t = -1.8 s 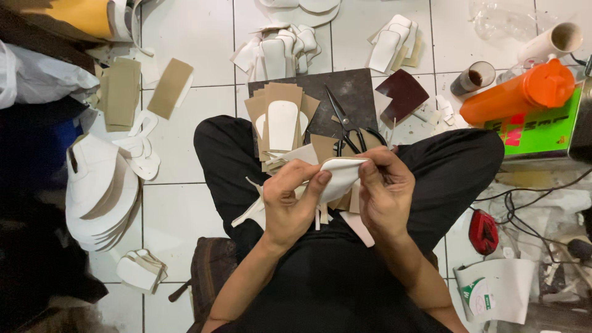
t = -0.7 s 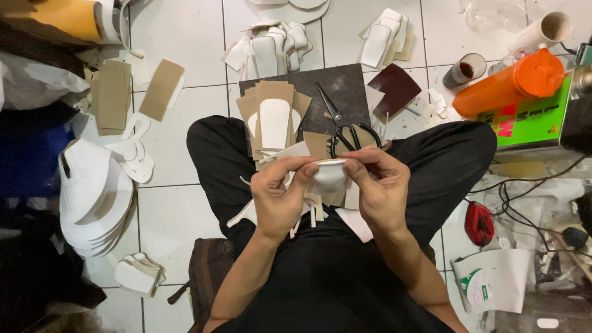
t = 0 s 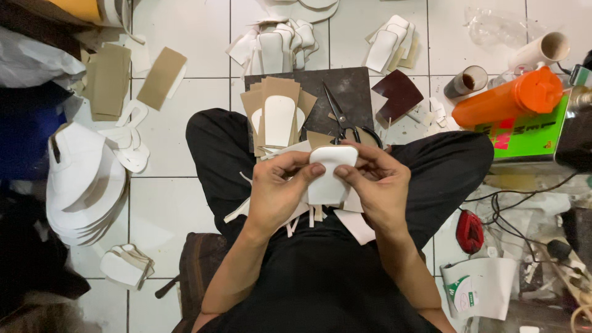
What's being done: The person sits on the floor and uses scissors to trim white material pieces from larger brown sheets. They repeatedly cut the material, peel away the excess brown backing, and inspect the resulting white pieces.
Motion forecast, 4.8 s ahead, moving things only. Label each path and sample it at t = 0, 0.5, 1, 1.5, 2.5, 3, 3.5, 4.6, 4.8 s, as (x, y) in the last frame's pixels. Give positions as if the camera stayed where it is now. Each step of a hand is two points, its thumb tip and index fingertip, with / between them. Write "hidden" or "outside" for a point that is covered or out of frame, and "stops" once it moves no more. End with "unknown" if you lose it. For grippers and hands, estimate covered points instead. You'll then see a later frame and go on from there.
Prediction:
white padded shoe tongue piece: (330, 175) (336, 165) (332, 162) (333, 153) (337, 152) (340, 146) (396, 30) (366, 43) (366, 43)
white shoe tongue piece with brown backing: (278, 117) (278, 117) (278, 117) (278, 117) (278, 117) (278, 117) (280, 116) (299, 154) (304, 166)
large black scissors: (342, 121) (342, 121) (342, 121) (342, 121) (342, 121) (342, 121) (342, 121) (391, 137) (380, 139)
left hand: (325, 166)/(321, 159) (329, 163)/(322, 156) (328, 162)/(323, 155) (321, 156)/(320, 144) (338, 151)/(333, 147) (334, 153)/(330, 153) (279, 113)/(265, 102) (311, 157)/(300, 135) (322, 178)/(314, 151)
right hand: (331, 169)/(345, 145) (347, 153)/(355, 140) (338, 153)/(345, 148) (341, 155)/(350, 144) (341, 147)/(351, 133) (345, 142)/(355, 129) (406, 36)/(410, 32) (345, 166)/(357, 157) (335, 173)/(349, 169)

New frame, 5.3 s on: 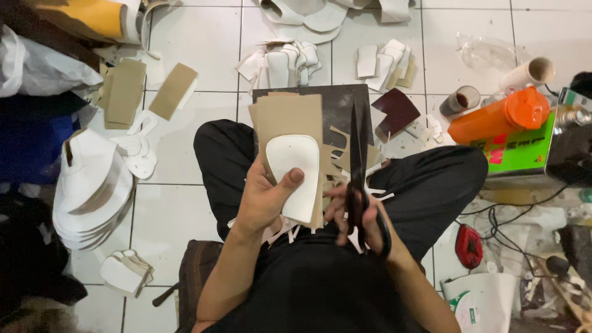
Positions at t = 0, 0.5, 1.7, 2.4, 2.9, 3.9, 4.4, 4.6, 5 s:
white shoe tongue piece with brown backing: (292, 171) (303, 181) (310, 180) (294, 195) (295, 205) (295, 155) (289, 149) (290, 151) (286, 155)
large black scissors: (357, 180) (338, 207) (345, 206) (340, 207) (340, 211) (342, 193) (342, 205) (342, 208) (343, 217)
left hand: (299, 166)/(292, 145) (311, 172)/(296, 133) (318, 166)/(316, 159) (320, 186)/(320, 186) (326, 202)/(302, 201) (324, 158)/(305, 135) (317, 161)/(308, 145) (317, 164)/(310, 143) (314, 169)/(308, 145)
right hand: (374, 211)/(327, 193) (364, 249)/(318, 230) (373, 251)/(340, 239) (371, 255)/(347, 250) (373, 256)/(345, 249) (376, 237)/(331, 230) (376, 252)/(351, 250) (374, 261)/(354, 252) (373, 269)/(358, 258)

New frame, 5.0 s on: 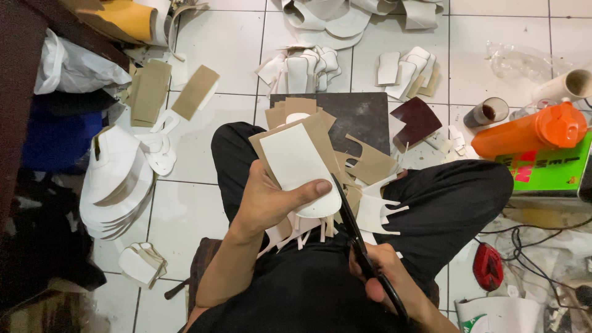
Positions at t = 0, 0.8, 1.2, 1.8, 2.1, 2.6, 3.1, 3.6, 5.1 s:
white shoe tongue piece with brown backing: (299, 168) (276, 140) (323, 192) (343, 179) (347, 201) (348, 195) (342, 191) (342, 200) (328, 183)
large black scissors: (353, 233) (369, 181) (359, 146) stops
left hand: (325, 185)/(321, 160) (300, 151)/(298, 129) (312, 193)/(323, 188) (363, 217)/(344, 154) (342, 210)/(343, 196) (351, 204)/(350, 159) (341, 187)/(346, 188) (338, 192)/(346, 199) (345, 180)/(336, 182)
right hand: (380, 291)/(366, 276) (355, 199)/(367, 198) (361, 165)/(367, 144) (349, 182)/(343, 187) (375, 174)/(365, 175) (365, 171)/(358, 179) (369, 166)/(360, 178) (358, 158)/(355, 171) (362, 181)/(359, 188)

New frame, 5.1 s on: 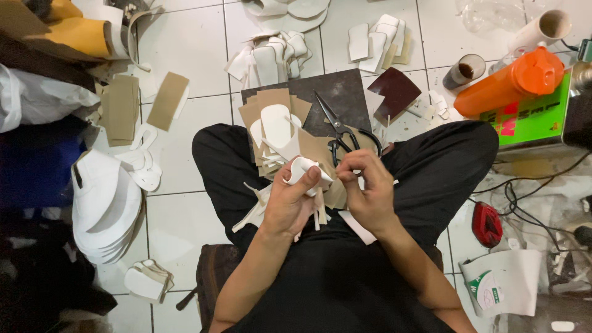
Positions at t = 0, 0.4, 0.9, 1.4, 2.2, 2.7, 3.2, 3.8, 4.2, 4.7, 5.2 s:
white shoe tongue piece with brown backing: (307, 173) (309, 176) (308, 172) (312, 177) (313, 174) (315, 178) (313, 177) (310, 179) (314, 177) (340, 171) (318, 170)
left hand: (323, 168)/(315, 171) (321, 173)/(316, 171) (315, 158)/(312, 165) (324, 174)/(311, 176) (324, 169)/(311, 169) (325, 174)/(314, 178) (321, 172)/(311, 174) (320, 176)/(314, 160) (312, 166)/(315, 153) (326, 176)/(305, 162) (294, 157)/(293, 146)
right hand: (339, 166)/(338, 173) (326, 165)/(329, 169) (333, 158)/(332, 164) (332, 159)/(330, 164) (325, 165)/(330, 154) (356, 156)/(338, 164) (356, 164)/(341, 163) (326, 171)/(334, 160) (332, 160)/(337, 163) (363, 148)/(355, 157) (316, 188)/(340, 168)

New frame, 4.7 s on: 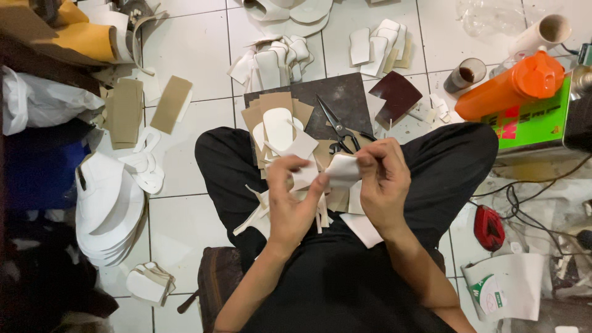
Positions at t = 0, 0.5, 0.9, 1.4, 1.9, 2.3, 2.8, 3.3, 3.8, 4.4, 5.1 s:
white shoe tongue piece with brown backing: (342, 172) (321, 171) (343, 192) (351, 180) (349, 186) (340, 196) (352, 207) (343, 207) (326, 187) (325, 182) (327, 177)
left hand: (329, 177)/(308, 163) (297, 158)/(295, 147) (319, 175)/(321, 173) (330, 190)/(335, 182) (322, 181)/(323, 189) (325, 186)/(319, 173) (332, 192)/(325, 188) (323, 196)/(329, 181) (323, 191)/(319, 178) (321, 165)/(314, 156) (321, 169)/(314, 165)
right hand: (365, 150)/(358, 158) (319, 189)/(342, 169) (346, 199)/(341, 198) (335, 202)/(338, 186) (335, 204)/(334, 197) (341, 213)/(340, 208) (355, 216)/(349, 206) (336, 219)/(335, 212) (328, 182)/(337, 172) (338, 166)/(344, 164) (332, 176)/(341, 152)

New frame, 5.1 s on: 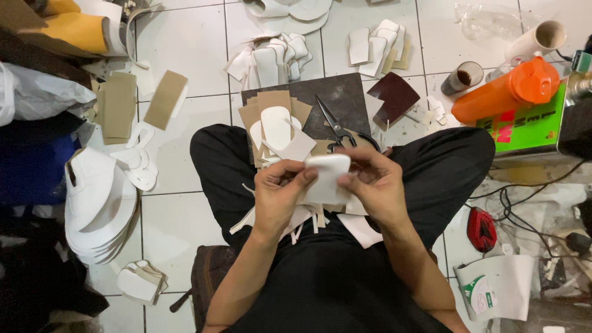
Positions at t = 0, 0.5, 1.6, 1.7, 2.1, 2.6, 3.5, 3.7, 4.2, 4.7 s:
white shoe tongue piece with brown backing: (326, 179) (330, 187) (330, 182) (328, 186) (328, 186) (330, 190) (327, 173) (331, 169) (330, 148) (375, 40)
left hand: (319, 171)/(312, 167) (327, 174)/(327, 167) (336, 187)/(326, 156) (328, 179)/(319, 166) (324, 176)/(320, 169) (320, 172)/(320, 167) (320, 164)/(316, 159) (332, 173)/(321, 150) (336, 160)/(329, 158) (285, 132)/(260, 118)
right hand: (330, 178)/(340, 154) (341, 167)/(341, 166) (342, 173)/(349, 167) (339, 176)/(343, 162) (345, 167)/(346, 168) (344, 164)/(345, 169) (334, 172)/(343, 137) (337, 162)/(346, 141) (341, 154)/(348, 137) (381, 56)/(383, 54)

